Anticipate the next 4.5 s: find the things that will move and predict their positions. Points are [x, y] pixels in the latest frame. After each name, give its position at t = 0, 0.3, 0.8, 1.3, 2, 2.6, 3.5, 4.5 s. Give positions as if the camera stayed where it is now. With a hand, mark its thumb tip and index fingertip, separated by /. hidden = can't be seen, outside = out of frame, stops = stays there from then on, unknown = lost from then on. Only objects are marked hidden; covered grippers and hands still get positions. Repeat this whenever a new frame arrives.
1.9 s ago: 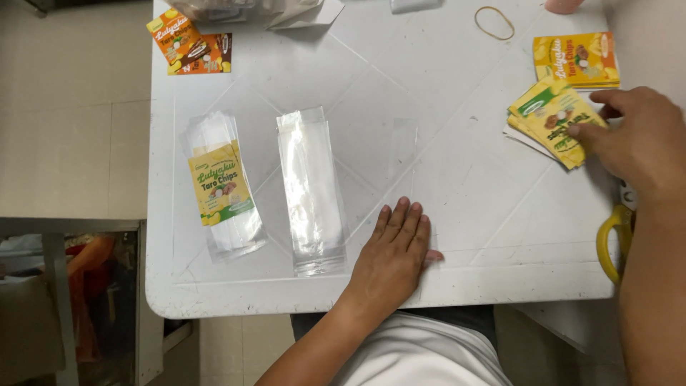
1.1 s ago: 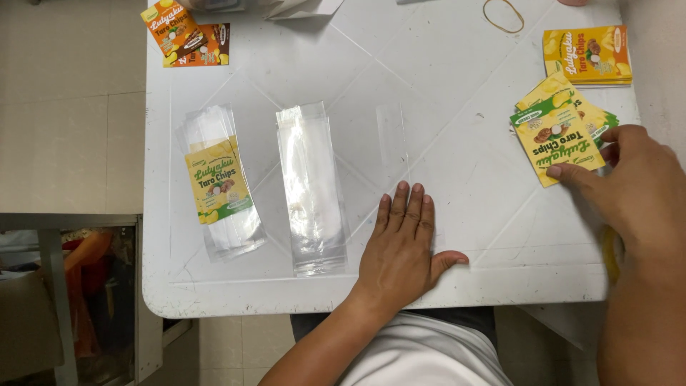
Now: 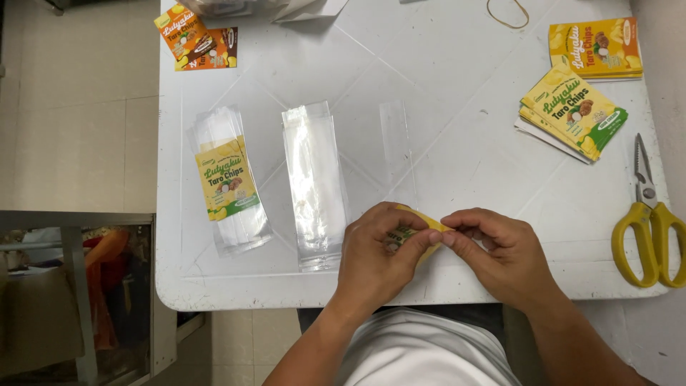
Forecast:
left hand: [439, 233]/[428, 228] [434, 234]/[417, 231] [437, 236]/[418, 232] [439, 234]/[415, 231] [440, 233]/[417, 234] [440, 231]/[416, 232] [441, 223]/[417, 229] [442, 217]/[421, 224]
right hand: [448, 239]/[442, 224] [451, 239]/[453, 226] [450, 241]/[463, 232] [450, 239]/[469, 237] [453, 237]/[472, 228] [453, 238]/[471, 225] [454, 229]/[474, 218] [458, 223]/[479, 212]

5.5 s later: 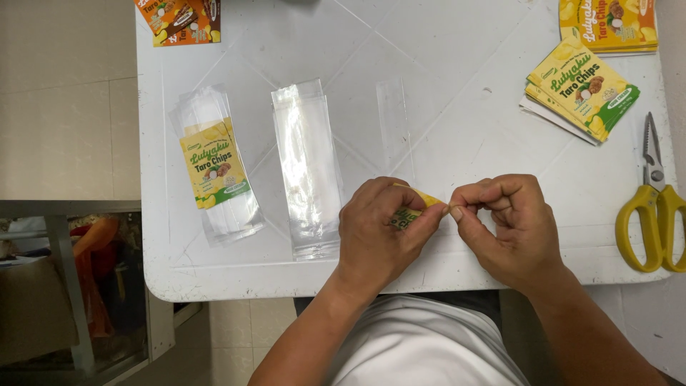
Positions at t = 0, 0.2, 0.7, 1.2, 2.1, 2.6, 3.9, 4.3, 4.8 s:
yellow-green taro chips label: [411, 213] [411, 215] [408, 190] [400, 190] [416, 193] [412, 192] [431, 218] [419, 199] [415, 167]
white label backing paper: hidden hidden hidden hidden [444, 216] [431, 183] hidden hidden hidden
left hand: [440, 205]/[418, 210] [443, 206]/[420, 211] [440, 214]/[445, 210] [434, 211]/[440, 212] [426, 223]/[429, 228] [397, 203]/[403, 207] [427, 210]/[418, 197] [410, 186]/[393, 159] [418, 172]/[383, 112]
right hand: [458, 211]/[479, 198] [459, 211]/[480, 201] [462, 205]/[494, 195] [451, 206]/[480, 202] [459, 204]/[480, 197] [471, 205]/[474, 175] [429, 220]/[422, 205] [435, 207]/[430, 210] [435, 182]/[445, 184]

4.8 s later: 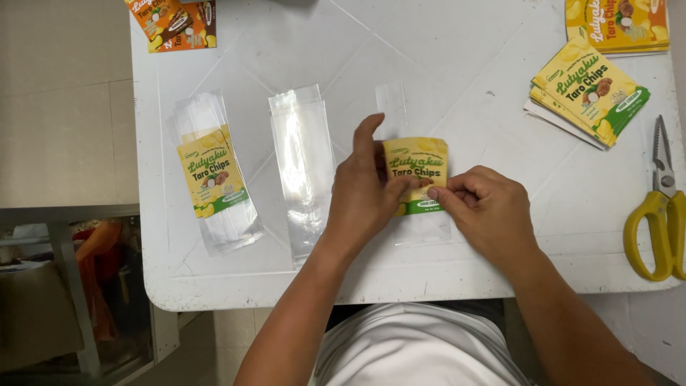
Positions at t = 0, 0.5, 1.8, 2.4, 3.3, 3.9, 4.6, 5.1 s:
yellow-green taro chips label: [416, 176] [415, 166] stops
left hand: [419, 182]/[382, 121] [408, 181]/[404, 163] [409, 192]/[401, 155] stops
right hand: [437, 190]/[447, 193] [444, 180]/[453, 183] [442, 181]/[455, 184] [443, 180]/[455, 183] [442, 180]/[454, 184] [441, 180]/[455, 184] [418, 142]/[449, 125] [431, 109]/[457, 108]

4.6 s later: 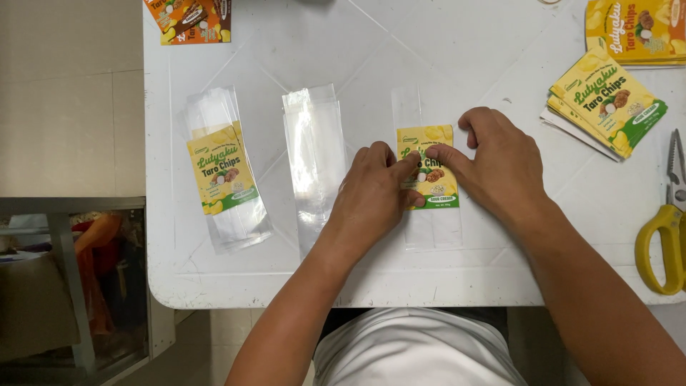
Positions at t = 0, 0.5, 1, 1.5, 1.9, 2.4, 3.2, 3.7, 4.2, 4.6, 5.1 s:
yellow-green taro chips label: [428, 167] [427, 168] [426, 169] [429, 167] [442, 166] [430, 172] [436, 210] [439, 212] [439, 207] [438, 233] [208, 169]
clear plastic bag: [427, 167] [427, 167] [427, 167] [428, 168] [439, 174] [430, 175] [436, 211] [439, 212] [440, 209] [438, 236] [213, 174]
white label backing paper: hidden hidden hidden hidden [415, 168] [384, 278] [317, 69] outside outside stops
left hand: [420, 196]/[417, 158] [423, 199]/[417, 160] [423, 181]/[408, 143] [392, 168]/[386, 143] [411, 158]/[380, 106] [357, 279]/[339, 223] [268, 97]/[268, 83] outside [420, 205]/[410, 141] [416, 222]/[427, 142] [174, 161]/[161, 104]
right hand: [434, 147]/[465, 130] [447, 114]/[474, 113] [446, 132]/[447, 133] [444, 132]/[446, 133] [442, 134]/[445, 134] [409, 207]/[448, 131] [435, 263]/[429, 233] [437, 267]/[435, 238] [435, 262]/[434, 230] [473, 255]/[477, 217] [469, 248]/[477, 215]

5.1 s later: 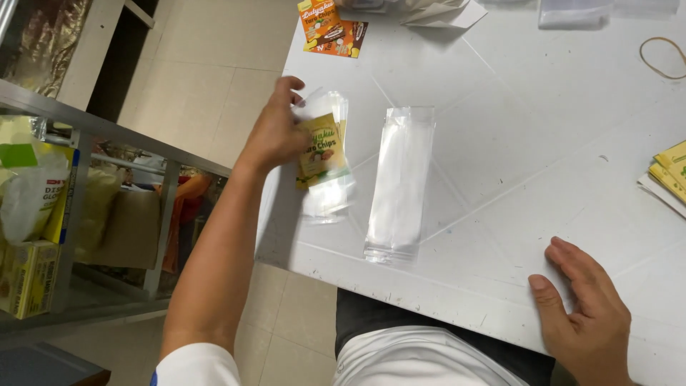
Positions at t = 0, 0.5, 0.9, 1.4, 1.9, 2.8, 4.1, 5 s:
clear plastic bag: [400, 184] [400, 184] [400, 184] [409, 182] [410, 179] [512, 212] [560, 189] [560, 189]
yellow-green taro chips label: [674, 166] [674, 166] [674, 166] [674, 166] outside outside [522, 245] [523, 244]
left hand: [298, 135]/[303, 90] [307, 136]/[311, 79] [405, 169]/[410, 104] [401, 168]/[418, 105] [400, 141]/[410, 99] [510, 153]/[508, 137] [547, 239]/[513, 245] [550, 246]/[507, 246]
right hand: [537, 278]/[552, 249] [534, 276]/[548, 251] [539, 276]/[553, 251] [552, 274]/[562, 247] outside outside [557, 254]/[577, 245] [557, 258]/[584, 251]

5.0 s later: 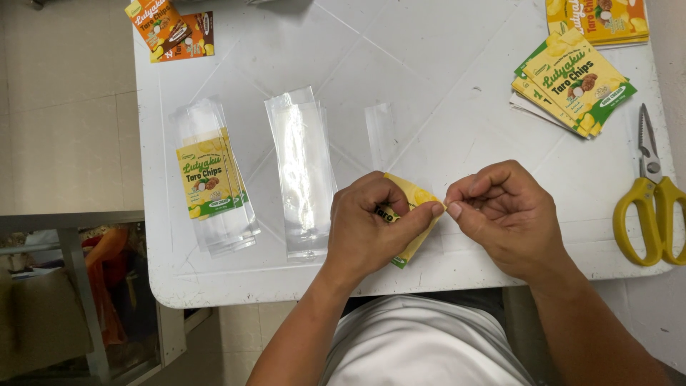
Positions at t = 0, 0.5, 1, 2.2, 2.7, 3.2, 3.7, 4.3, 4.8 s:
yellow-green taro chips label: [407, 217] [409, 211] [411, 209] [410, 208] [414, 208] [418, 186] [407, 180] [420, 183] [417, 196]
left hand: [436, 206]/[401, 219] [441, 206]/[402, 223] [440, 203]/[400, 222] [442, 204]/[401, 220] [440, 200]/[399, 221] [430, 202]/[422, 198] [439, 202]/[444, 202] [434, 212]/[437, 215] [419, 206]/[423, 204]
right hand: [455, 209]/[473, 196] [456, 211]/[473, 199] [455, 209]/[470, 197] [458, 211]/[491, 195] [456, 209]/[482, 194] [469, 200]/[497, 186] [457, 198]/[481, 191] [462, 195]/[487, 188] [419, 244]/[411, 222]

